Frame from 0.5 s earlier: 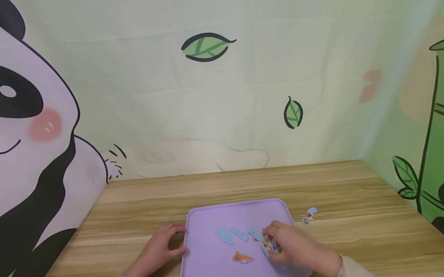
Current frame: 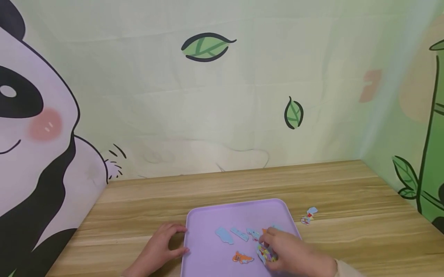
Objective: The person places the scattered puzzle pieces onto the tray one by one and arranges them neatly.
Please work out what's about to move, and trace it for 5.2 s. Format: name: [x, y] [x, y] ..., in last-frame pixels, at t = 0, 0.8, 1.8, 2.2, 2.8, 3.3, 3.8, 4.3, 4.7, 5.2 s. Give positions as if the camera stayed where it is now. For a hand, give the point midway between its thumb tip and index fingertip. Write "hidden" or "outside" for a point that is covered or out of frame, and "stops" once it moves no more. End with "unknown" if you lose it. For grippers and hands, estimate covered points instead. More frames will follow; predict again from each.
right hand: [258, 246] [256, 250] [267, 228] [273, 217] [283, 205] [291, 201] [296, 202] [298, 205] [299, 208] [299, 210]

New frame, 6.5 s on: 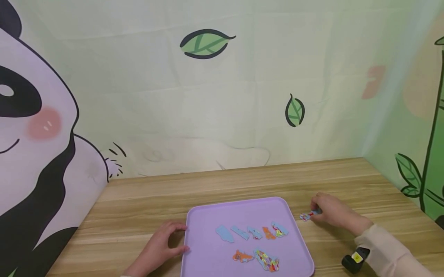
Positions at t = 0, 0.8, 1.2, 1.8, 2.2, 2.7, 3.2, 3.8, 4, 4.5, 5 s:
blue and red puzzle piece: [310, 215] [311, 215] [312, 214] [309, 213] [304, 218] [296, 228] [286, 238] [279, 245] [278, 245] stops
right hand: [302, 209] [305, 209] [305, 209] [302, 208] [297, 213] [289, 221] [281, 230] [276, 237] [275, 238] stops

